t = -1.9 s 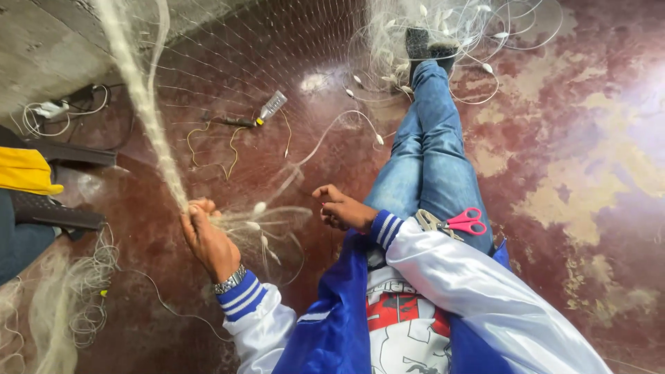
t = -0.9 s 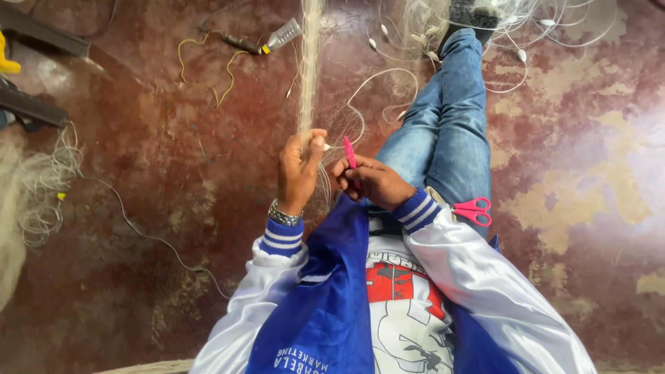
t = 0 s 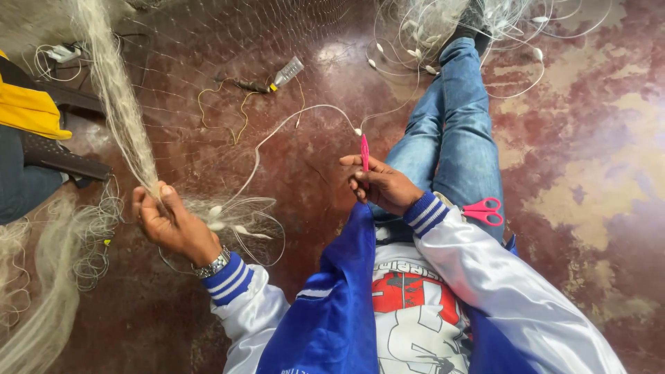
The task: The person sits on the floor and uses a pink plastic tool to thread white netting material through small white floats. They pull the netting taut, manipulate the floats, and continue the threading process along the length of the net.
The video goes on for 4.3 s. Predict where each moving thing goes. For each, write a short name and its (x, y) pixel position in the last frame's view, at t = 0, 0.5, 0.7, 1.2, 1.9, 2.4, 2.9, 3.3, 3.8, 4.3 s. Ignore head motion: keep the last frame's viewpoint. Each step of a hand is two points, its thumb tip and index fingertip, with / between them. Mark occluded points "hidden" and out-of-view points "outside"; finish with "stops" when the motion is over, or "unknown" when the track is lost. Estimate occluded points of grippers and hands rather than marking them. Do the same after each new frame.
pink plastic netting needle: (365, 155) (357, 162) (357, 171) (342, 174) (324, 174) (331, 172) (311, 171) (337, 187) (336, 171) (326, 170)
white fishing net with floats: (123, 114) (213, 99) (199, 101) (252, 104) (301, 104) (307, 97) (289, 55) (310, 46) (311, 38) (304, 40)
left hand: (164, 189)/(156, 186) (222, 175)/(220, 166) (218, 180)/(205, 170) (277, 177)/(278, 168) (318, 169)/(328, 170) (324, 167)/(333, 168) (300, 165)/(315, 166) (336, 184)/(343, 182) (336, 170)/(340, 177) (328, 175)/(327, 179)
right hand: (356, 175)/(343, 161) (357, 179)/(349, 181) (363, 182)/(353, 185) (352, 182)/(354, 185) (365, 166)/(358, 170) (403, 149)/(397, 162) (343, 195)/(337, 183) (369, 165)/(363, 168) (419, 142)/(413, 153) (365, 180)/(369, 178)

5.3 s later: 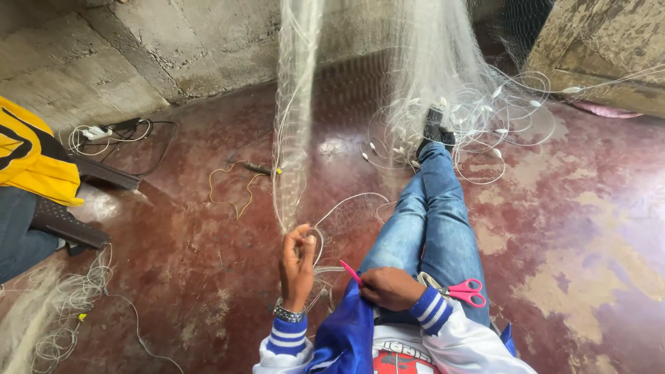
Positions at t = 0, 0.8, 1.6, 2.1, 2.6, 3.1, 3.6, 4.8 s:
pink plastic netting needle: (352, 273) (342, 245) (351, 245) (325, 244) (333, 253) (347, 252) (356, 251) (346, 243)
white fishing net with floats: (294, 130) (313, 137) (327, 141) (309, 179) (320, 184) (329, 185) (328, 178) (323, 183)
left hand: (312, 239)/(313, 233) (337, 252)/(343, 252) (347, 251)/(347, 258) (326, 246)/(332, 243) (329, 247)/(338, 247) (343, 258)/(350, 259) (343, 252)/(350, 248) (338, 249)/(343, 251)
right hand: (359, 289)/(363, 288) (373, 245)/(388, 257) (387, 238)/(399, 252) (357, 276)/(352, 283) (352, 280)/(351, 287) (350, 279)/(348, 273) (355, 269)/(352, 263) (362, 252)/(365, 255)

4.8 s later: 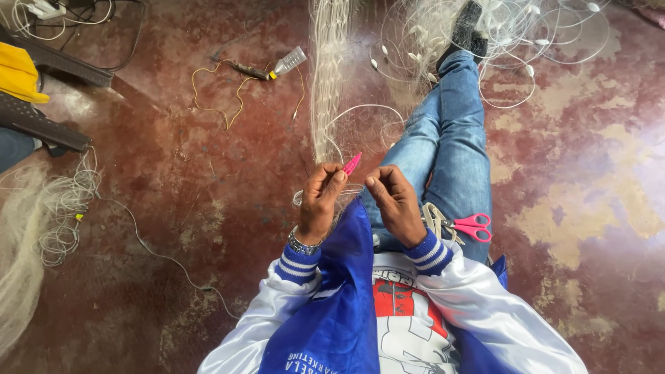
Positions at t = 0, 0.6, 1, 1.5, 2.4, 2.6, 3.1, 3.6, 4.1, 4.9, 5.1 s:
pink plastic netting needle: (350, 166) (366, 184) (328, 156) (322, 168) (364, 180) (363, 179) (376, 183) (353, 170) (277, 156) (328, 174) (368, 191)
white fishing net with floats: (327, 88) (344, 96) (315, 87) (315, 85) (355, 102) (352, 103) (373, 101) (356, 96) (271, 95) (339, 92) (382, 95)
left hand: (341, 173)/(347, 176) (364, 187)/(363, 184) (324, 167)/(330, 164) (316, 166)/(318, 158) (355, 185)/(360, 188) (349, 184)/(357, 183) (364, 189)/(371, 183) (343, 179)/(350, 177) (275, 169)/(283, 162) (326, 181)/(329, 175) (363, 194)/(362, 187)
right hand: (368, 178)/(370, 181) (379, 171)/(397, 181) (362, 187)/(362, 192) (340, 213)/(337, 211) (366, 189)/(368, 185) (368, 187)/(371, 185) (381, 184)/(384, 184) (374, 183)/(372, 183) (365, 189)/(359, 189) (355, 215)/(350, 202) (367, 198)/(361, 185)

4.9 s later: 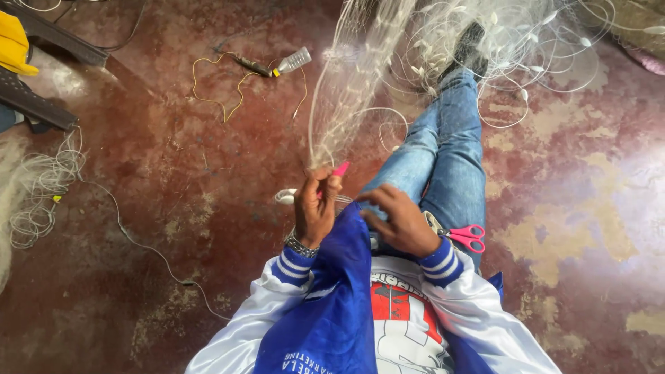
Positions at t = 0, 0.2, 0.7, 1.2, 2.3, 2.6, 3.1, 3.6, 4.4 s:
pink plastic netting needle: (337, 173) (376, 193) (393, 188) (382, 175) (394, 185) (349, 146) (281, 135) (378, 183) (461, 168)
white fishing net with floats: (355, 93) (398, 100) (378, 108) (358, 107) (373, 98) (341, 87) (308, 71) (364, 84) (354, 107)
left hand: (335, 180)/(337, 174) (370, 195)/(369, 189) (373, 194)/(375, 195) (361, 185)/(363, 185) (371, 193)/(372, 188) (338, 169)/(343, 168) (283, 159)/(295, 158) (373, 193)/(373, 190) (358, 189)/(361, 190)
right hand: (360, 216)/(355, 202) (375, 199)/(370, 186) (409, 185)/(403, 180) (390, 193)/(383, 191) (422, 184)/(420, 182) (386, 202)/(380, 202) (362, 236)/(356, 230) (377, 187)/(369, 186) (462, 173)/(452, 166)

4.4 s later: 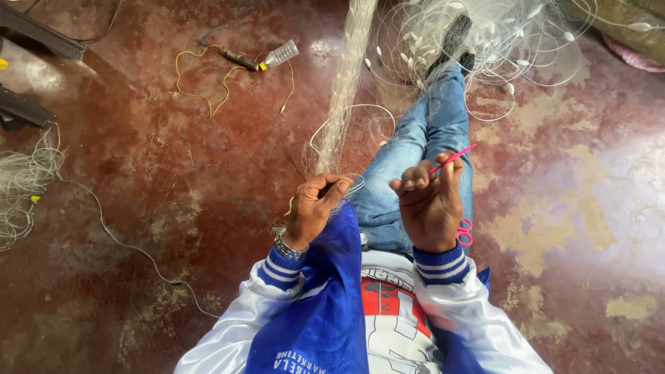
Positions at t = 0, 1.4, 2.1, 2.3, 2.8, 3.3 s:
pink plastic netting needle: (451, 160) (492, 165) (452, 145) (448, 146) (376, 184) (390, 185)
white fishing net with floats: (342, 99) (302, 89) (313, 49) (305, 44) (378, 51) (430, 34)
left hand: (347, 183)/(350, 184) (321, 168)/(324, 169) (318, 166)/(322, 164) (307, 170)/(297, 164) (344, 177)/(353, 172) (381, 169)/(385, 162)
right hand: (452, 165)/(441, 158) (478, 170)/(477, 167) (453, 154)/(448, 146) (443, 156)/(440, 151) (364, 189)/(359, 182) (369, 190)/(375, 179)

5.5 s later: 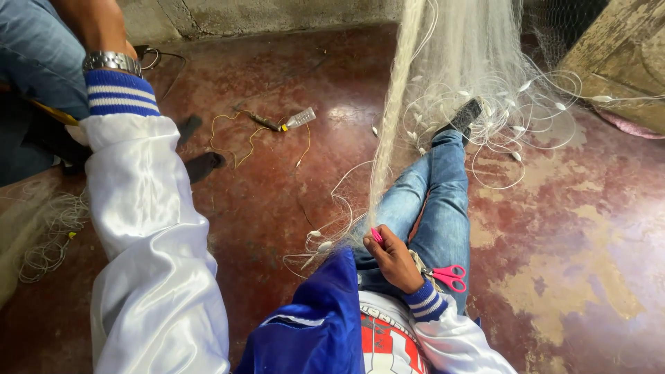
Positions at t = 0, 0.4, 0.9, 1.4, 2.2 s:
pink plastic netting needle: (376, 236) (377, 236) (378, 236) (376, 238) (413, 247)
white fishing net with floats: (392, 119) (389, 120) (390, 113) (390, 113) (411, 72)
left hand: outside (44, 16)/(30, 11) unknown
right hand: (367, 239)/(370, 246) (367, 240)/(370, 246) (368, 241)/(372, 247) (365, 240)/(376, 251) (397, 247)/(391, 232)

